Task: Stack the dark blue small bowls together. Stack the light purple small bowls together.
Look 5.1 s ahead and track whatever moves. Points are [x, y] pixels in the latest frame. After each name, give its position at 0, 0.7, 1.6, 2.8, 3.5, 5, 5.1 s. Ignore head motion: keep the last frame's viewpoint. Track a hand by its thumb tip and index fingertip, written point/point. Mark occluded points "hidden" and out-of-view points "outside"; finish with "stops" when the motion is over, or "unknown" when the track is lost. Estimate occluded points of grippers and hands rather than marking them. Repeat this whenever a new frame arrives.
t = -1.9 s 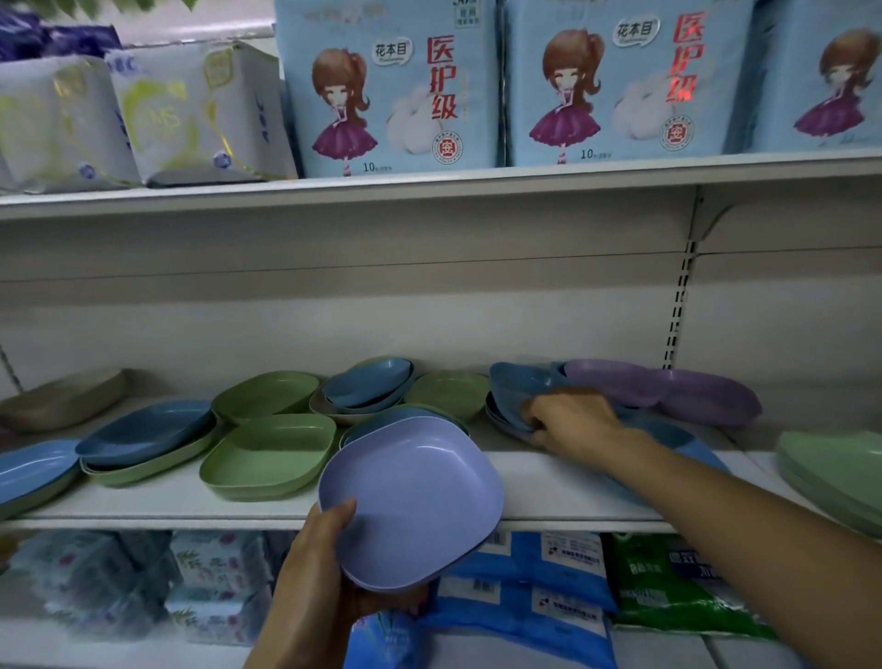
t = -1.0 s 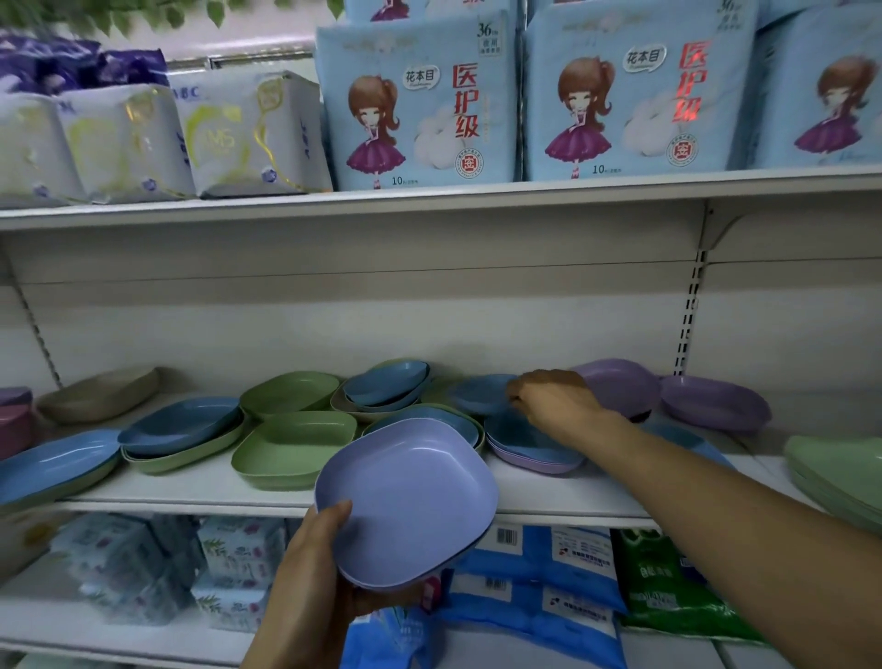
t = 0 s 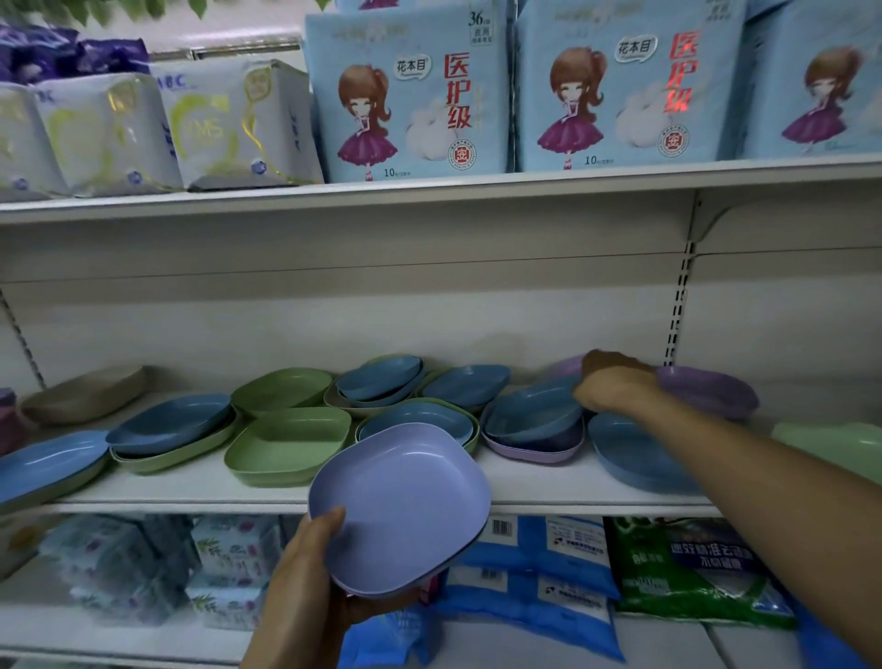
stack of periwinkle blue bowls: [400, 508] [434, 498] [416, 526] outside outside outside outside
light blue square bowl: [533, 412] [657, 441] [657, 448] stops
light purple bowl: [564, 371] [564, 371] [564, 371] [564, 371] [564, 371] [608, 355] [604, 355]
left hand: [348, 506]/[356, 494] [383, 492]/[394, 477] [350, 513]/[366, 497] outside outside [590, 340]/[598, 348] [585, 351]/[584, 350]
right hand: [586, 389]/[591, 379] [689, 408]/[714, 415] [464, 484]/[485, 503] outside outside [660, 351]/[687, 369] [675, 332]/[697, 369]

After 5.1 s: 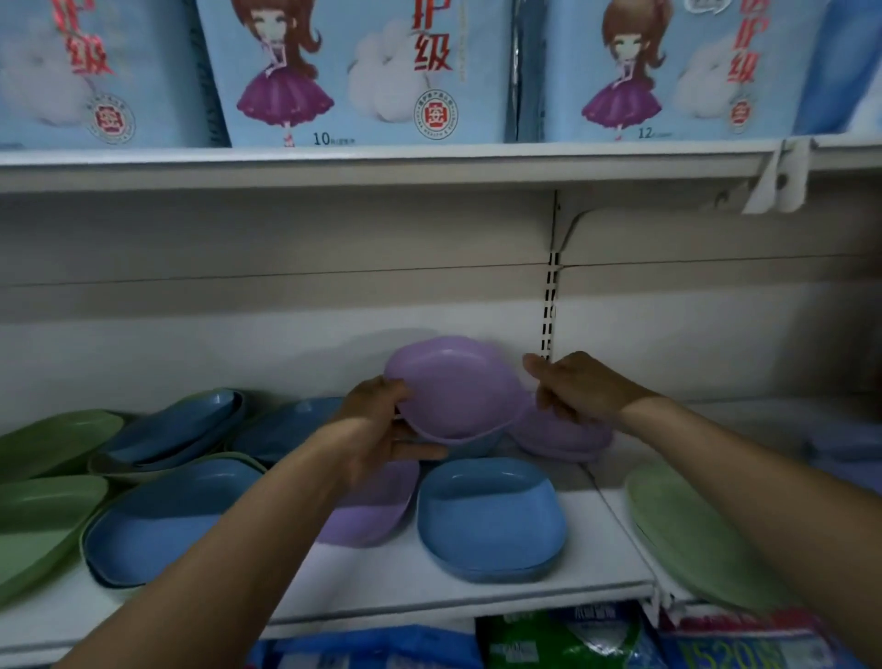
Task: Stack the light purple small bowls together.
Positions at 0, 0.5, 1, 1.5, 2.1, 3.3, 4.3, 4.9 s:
light purple bowl: [456, 388] [394, 448] hidden hidden hidden hidden hidden hidden
light purple bowl: [562, 435] [555, 363] [387, 493] [164, 514] [88, 547] hidden hidden hidden
light purple square bowl: [372, 503] [372, 503] [372, 503] [372, 503] [366, 488] outside outside outside
left hand: [414, 391]/[420, 388] [344, 442]/[361, 440] [312, 485]/[345, 477] [24, 545]/[78, 526] outside outside outside outside
right hand: [526, 362]/[548, 407] [599, 399]/[613, 413] [449, 449]/[486, 481] [398, 457]/[425, 473] [414, 477]/[434, 453] [2, 538]/[27, 579] outside outside

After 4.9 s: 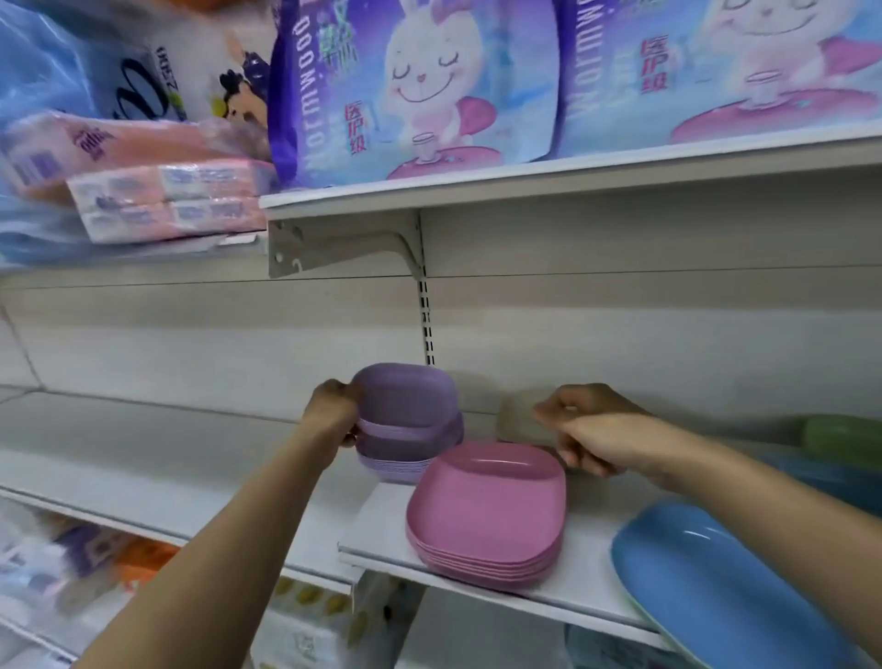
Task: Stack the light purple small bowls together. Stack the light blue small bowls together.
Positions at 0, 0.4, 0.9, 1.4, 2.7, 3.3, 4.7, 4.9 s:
light purple square bowl: [404, 403] [410, 421] [418, 419] stops
light blue bowl: [730, 590] [730, 590] [730, 590] [730, 590] [693, 586] [680, 516] outside outside
light blue bowl: [837, 519] [837, 519] [837, 519] [837, 519] [853, 470] [865, 439] outside outside
left hand: [354, 390]/[359, 403] [364, 415]/[376, 409] [413, 368]/[406, 350] [689, 426]/[676, 395] [628, 515]/[607, 495] [623, 465]/[602, 478] outside outside
right hand: [531, 405]/[541, 428] [543, 450]/[545, 447] [619, 378]/[621, 401] outside outside outside outside outside

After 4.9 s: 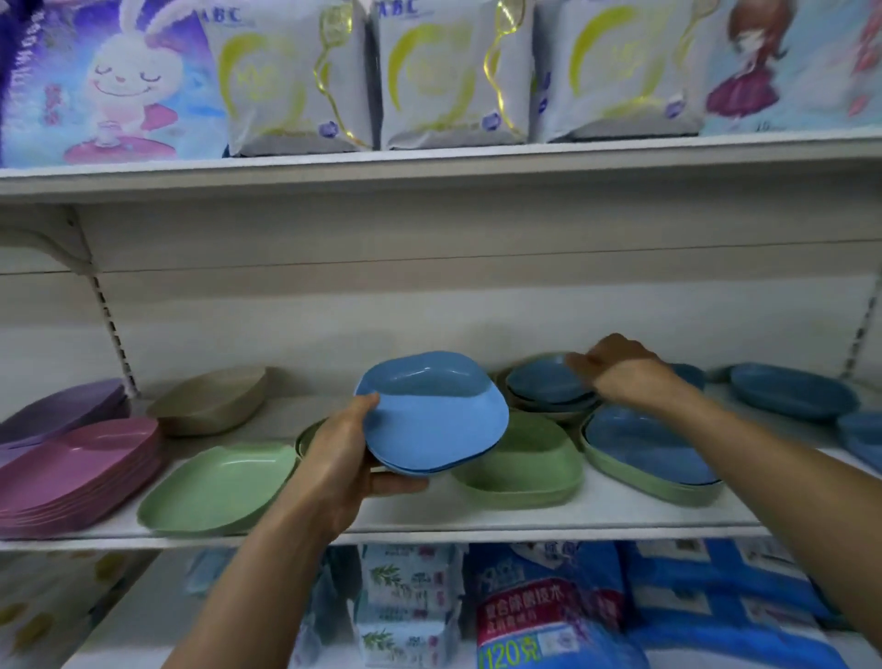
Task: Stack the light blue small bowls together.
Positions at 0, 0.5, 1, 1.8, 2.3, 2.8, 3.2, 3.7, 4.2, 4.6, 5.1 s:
light blue bowl: [431, 410] [450, 416] hidden hidden hidden hidden hidden hidden hidden hidden hidden
light blue bowl: [549, 378] [550, 347] [488, 405] [644, 524] [645, 518] [599, 494] [592, 506] hidden hidden hidden hidden
light blue bowl: [645, 444] [645, 444] [645, 444] [645, 444] [676, 436] [668, 367] [661, 434] [671, 543] [687, 521] [533, 446] [476, 438]
light blue bowl: hidden hidden hidden [609, 407] [609, 407] [609, 407] [609, 407] [609, 407] [609, 407] [609, 407] [559, 396]
left hand: [381, 393]/[398, 397] [401, 385]/[418, 396] [421, 360]/[464, 379] [611, 492]/[628, 500] [613, 487]/[624, 493] [572, 472]/[585, 478] [576, 466]/[590, 468] [694, 532]/[659, 521] [674, 504]/[677, 502] [520, 424]/[521, 426] [456, 417]/[463, 420]
right hand: [563, 351]/[597, 379] [595, 356]/[607, 372] [541, 385]/[567, 398] [702, 434]/[745, 453] [748, 413]/[742, 420] [721, 405]/[710, 395] [722, 417]/[712, 434] [706, 454]/[728, 481] [743, 409]/[760, 469] [639, 339]/[666, 373] [608, 365]/[624, 368]

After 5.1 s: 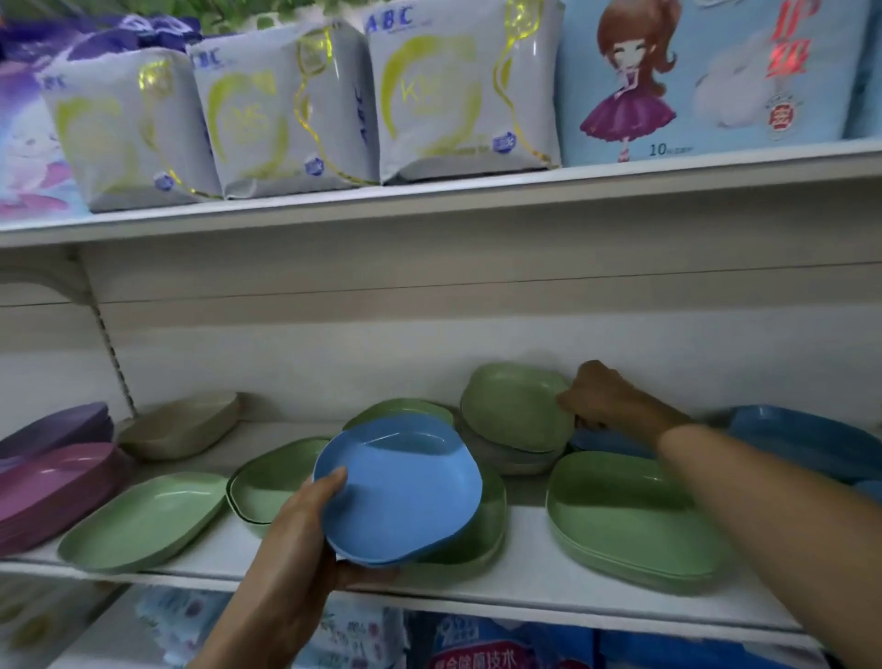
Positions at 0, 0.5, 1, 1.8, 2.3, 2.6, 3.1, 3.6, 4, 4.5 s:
light blue bowl: [606, 441] [606, 441] [606, 441] [606, 441] [635, 373] [599, 407] [646, 492] [859, 509] outside hidden
light blue bowl: [397, 487] [442, 526] hidden hidden hidden hidden hidden hidden hidden hidden
light blue bowl: [483, 446] [424, 433] [460, 527] [447, 465] [485, 466] [538, 487] hidden hidden hidden hidden
light green bowl: [517, 406] [503, 438] [478, 412] [615, 505] stops
light blue bowl: [806, 441] [806, 441] [806, 441] [806, 441] [806, 441] [806, 441] [806, 441] [806, 441] [804, 435] outside
left hand: [352, 469]/[369, 470] [389, 453]/[424, 450] [385, 491]/[420, 489] [388, 459]/[404, 455] [430, 447]/[448, 442] [482, 431]/[508, 433] [564, 448]/[580, 441] [744, 474]/[737, 467] [799, 521]/[782, 514] [874, 547]/outside
right hand: [570, 406]/[582, 411] [526, 409]/[532, 431] [528, 359]/[519, 378] [635, 406]/[675, 426] [682, 378]/[696, 399] [632, 391]/[676, 426] [671, 436]/[721, 479] outside [875, 448]/outside outside

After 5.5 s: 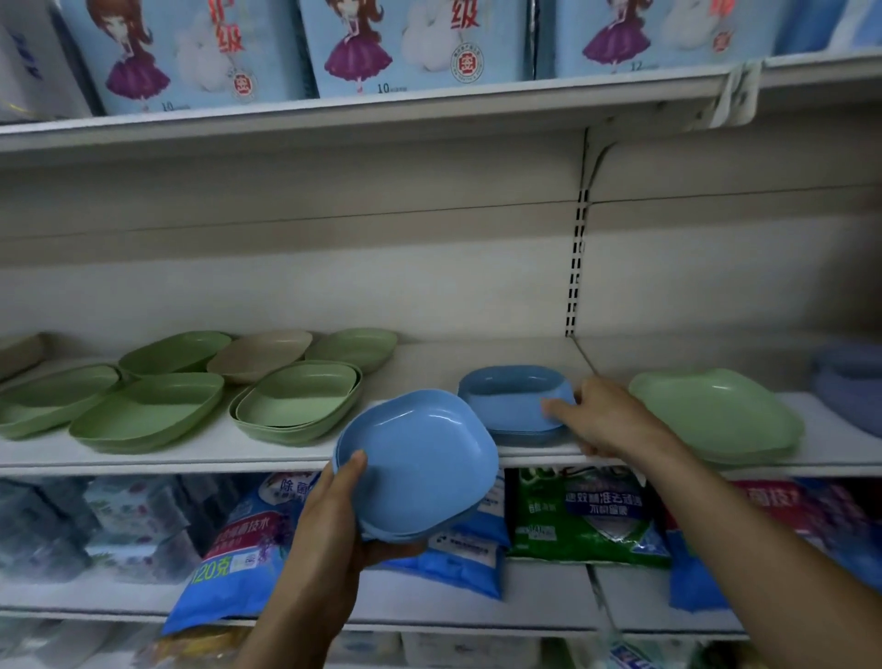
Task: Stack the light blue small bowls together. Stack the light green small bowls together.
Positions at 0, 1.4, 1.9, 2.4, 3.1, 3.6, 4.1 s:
light blue square bowl: [515, 399] [467, 375] [559, 337] [593, 347] [606, 346] stops
light green bowl: [298, 395] [298, 395] [298, 395] [298, 395] [298, 395] [298, 395] [330, 400]
left hand: [367, 454]/[378, 446] [428, 376]/[436, 347] [523, 349]/[523, 337] [556, 349]/[553, 356] [490, 399]/[470, 356] [240, 387]/[244, 377] [242, 391]/[263, 385]
right hand: [540, 402]/[560, 416] [514, 378]/[503, 382] [637, 339]/[635, 342] [672, 447]/[650, 405] [547, 396]/[541, 376] [329, 369]/[365, 397] [384, 386]/[378, 376]

